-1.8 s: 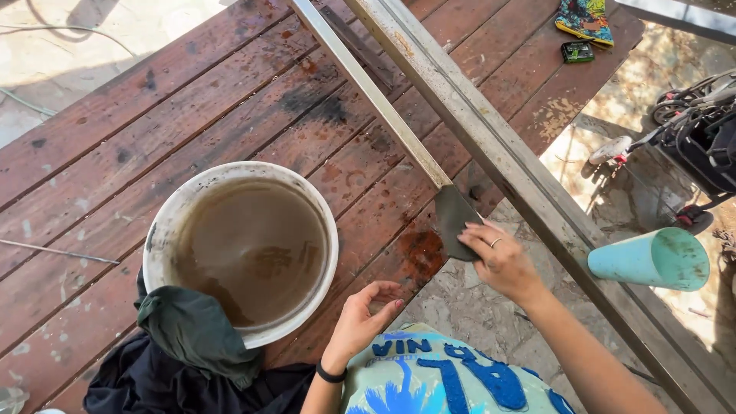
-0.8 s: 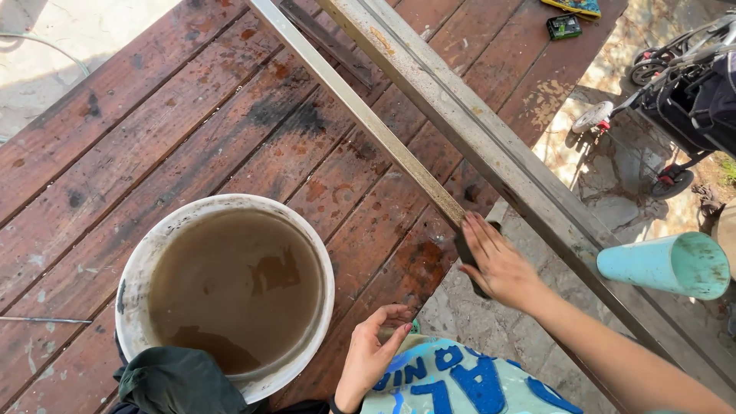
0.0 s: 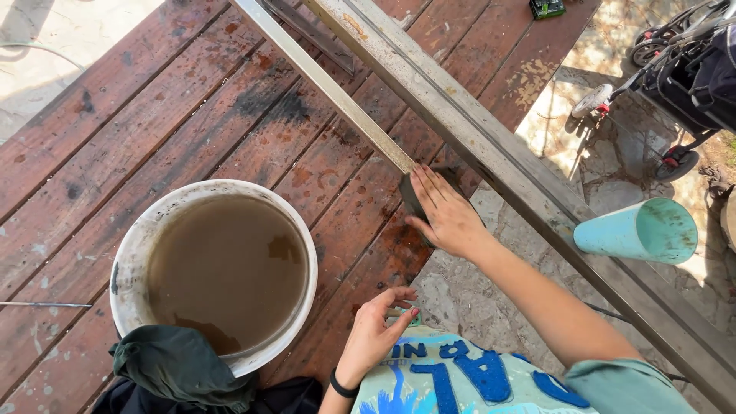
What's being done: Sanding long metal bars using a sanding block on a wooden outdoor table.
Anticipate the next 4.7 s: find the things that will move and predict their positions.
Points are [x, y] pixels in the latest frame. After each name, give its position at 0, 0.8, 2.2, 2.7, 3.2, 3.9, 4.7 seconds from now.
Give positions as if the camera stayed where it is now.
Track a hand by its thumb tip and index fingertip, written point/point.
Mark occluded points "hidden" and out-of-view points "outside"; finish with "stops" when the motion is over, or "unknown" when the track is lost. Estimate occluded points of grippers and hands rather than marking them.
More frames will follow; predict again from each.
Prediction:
dark sandpaper sheet: [425, 195] [425, 188] [406, 153] [334, 84] [349, 114] [388, 146] [419, 183]
left hand: [415, 310]/[416, 292] [404, 307]/[403, 290] [395, 316]/[393, 298] [359, 315]/[357, 294] [365, 322]/[363, 304] [390, 336]/[383, 310] [407, 345]/[402, 322]
right hand: [405, 222]/[411, 175] [408, 227]/[414, 170] [370, 191]/[373, 139] [319, 95]/[334, 51] [330, 144]/[326, 92] [363, 182]/[362, 128] [399, 231]/[395, 176]

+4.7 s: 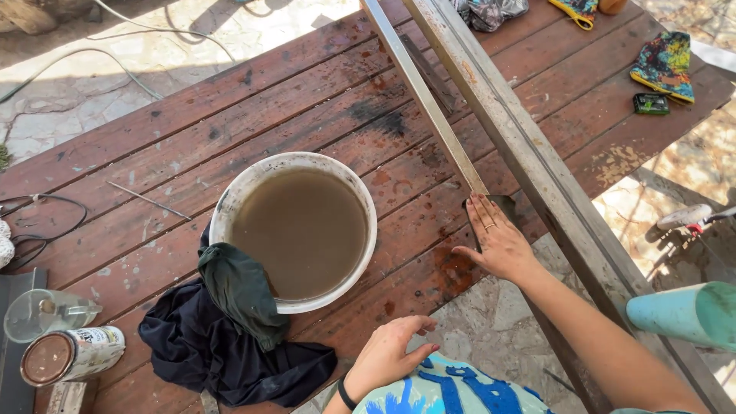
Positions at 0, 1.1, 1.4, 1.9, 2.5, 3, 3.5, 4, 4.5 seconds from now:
dark sandpaper sheet: [489, 214] [530, 290] [539, 294] [457, 162] [432, 130] [460, 169] [481, 213] [477, 200] [469, 175]
left hand: [436, 346]/[437, 326] [458, 322]/[461, 304] [563, 340]/[541, 276] [486, 173]/[452, 141] [455, 142]/[429, 108] [467, 207]/[466, 158] [488, 255]/[495, 206] [477, 249]/[486, 191] [490, 208]/[475, 163]
right hand: [456, 252]/[469, 201] [489, 292]/[526, 259] [598, 349]/[636, 331] outside outside outside outside outside outside

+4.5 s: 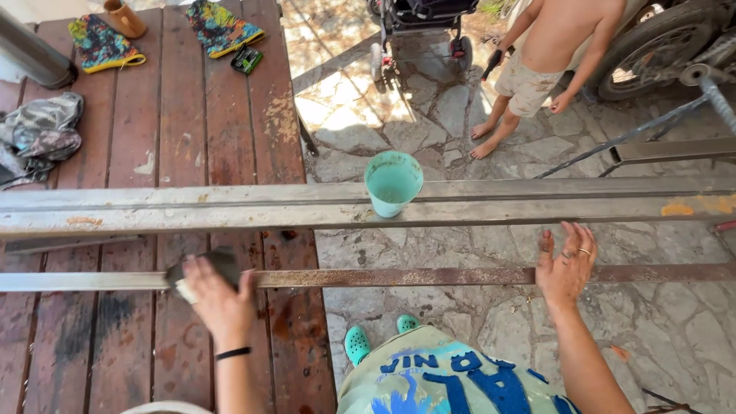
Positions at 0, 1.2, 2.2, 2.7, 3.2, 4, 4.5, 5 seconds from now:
dark sandpaper sheet: [205, 275] [298, 283] [223, 293] [177, 296] [167, 277] [235, 289] [347, 290] [254, 292]
left hand: [250, 270]/[199, 258] [355, 302]/[305, 260] [287, 290]/[222, 272] [239, 275]/[175, 273] [234, 256]/[172, 255] [311, 289]/[244, 267] [417, 342]/[375, 272] [321, 305]/[265, 270]

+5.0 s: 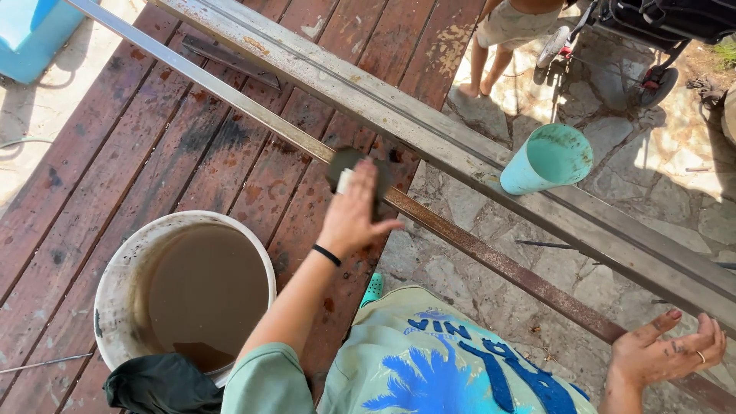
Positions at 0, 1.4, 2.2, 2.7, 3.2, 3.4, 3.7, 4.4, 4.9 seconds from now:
dark sandpaper sheet: [358, 177] [303, 136] [283, 119] [328, 163] [450, 230] [394, 201] [430, 223] [475, 250] [406, 204]
left hand: [405, 223]/[374, 165] [378, 174]/[332, 128] [351, 144]/[303, 111] [395, 215]/[353, 160] [486, 301]/[462, 221] [445, 253]/[409, 192] [481, 288]/[457, 221] [519, 317]/[497, 245] [477, 266]/[437, 203]

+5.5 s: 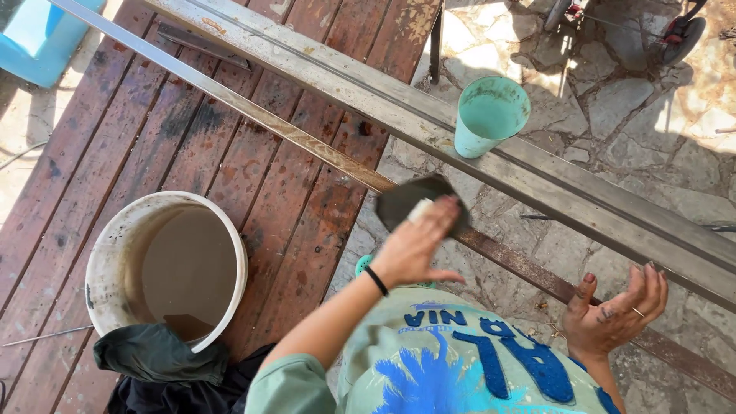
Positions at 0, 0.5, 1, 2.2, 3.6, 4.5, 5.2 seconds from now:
dark sandpaper sheet: [421, 207] [376, 179] [294, 136] [276, 125] [310, 149] [346, 171] [378, 186]
left hand: [458, 273]/[449, 202] [411, 242]/[400, 178] [354, 185]/[331, 131] [327, 162]/[302, 107] [362, 184]/[327, 131] [397, 216]/[361, 161] [425, 238]/[385, 180]
right hand: [593, 276]/[633, 265] [587, 270]/[631, 264] [583, 268]/[634, 265] [579, 266]/[631, 266] [584, 274]/[626, 264] [593, 284]/[631, 271] [582, 300]/[619, 277]

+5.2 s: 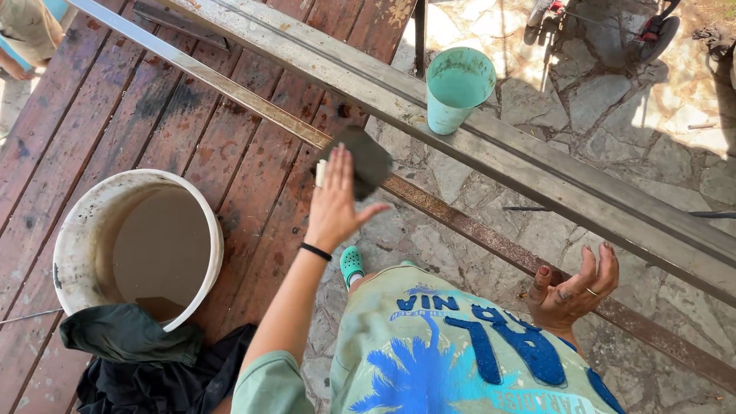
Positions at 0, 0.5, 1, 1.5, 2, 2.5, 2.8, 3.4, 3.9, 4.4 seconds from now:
dark sandpaper sheet: [353, 163] [416, 205] [350, 162] [428, 213] [391, 182] [331, 148] [407, 197] [308, 127] [253, 103] [208, 79]
left hand: [399, 215]/[360, 158] [436, 254]/[404, 182] [401, 215]/[360, 154] [449, 266]/[423, 188] [422, 226]/[396, 163] [380, 191]/[347, 132] [418, 251]/[413, 174] [340, 166]/[322, 114] [307, 133]/[272, 84] [272, 108]/[239, 67]
right hand: [548, 270]/[584, 248] [545, 273]/[580, 250] [542, 274]/[578, 250] [541, 273]/[575, 249] [542, 268]/[577, 246] [547, 257]/[587, 242] [540, 249]/[582, 238] [534, 242]/[585, 236] stops

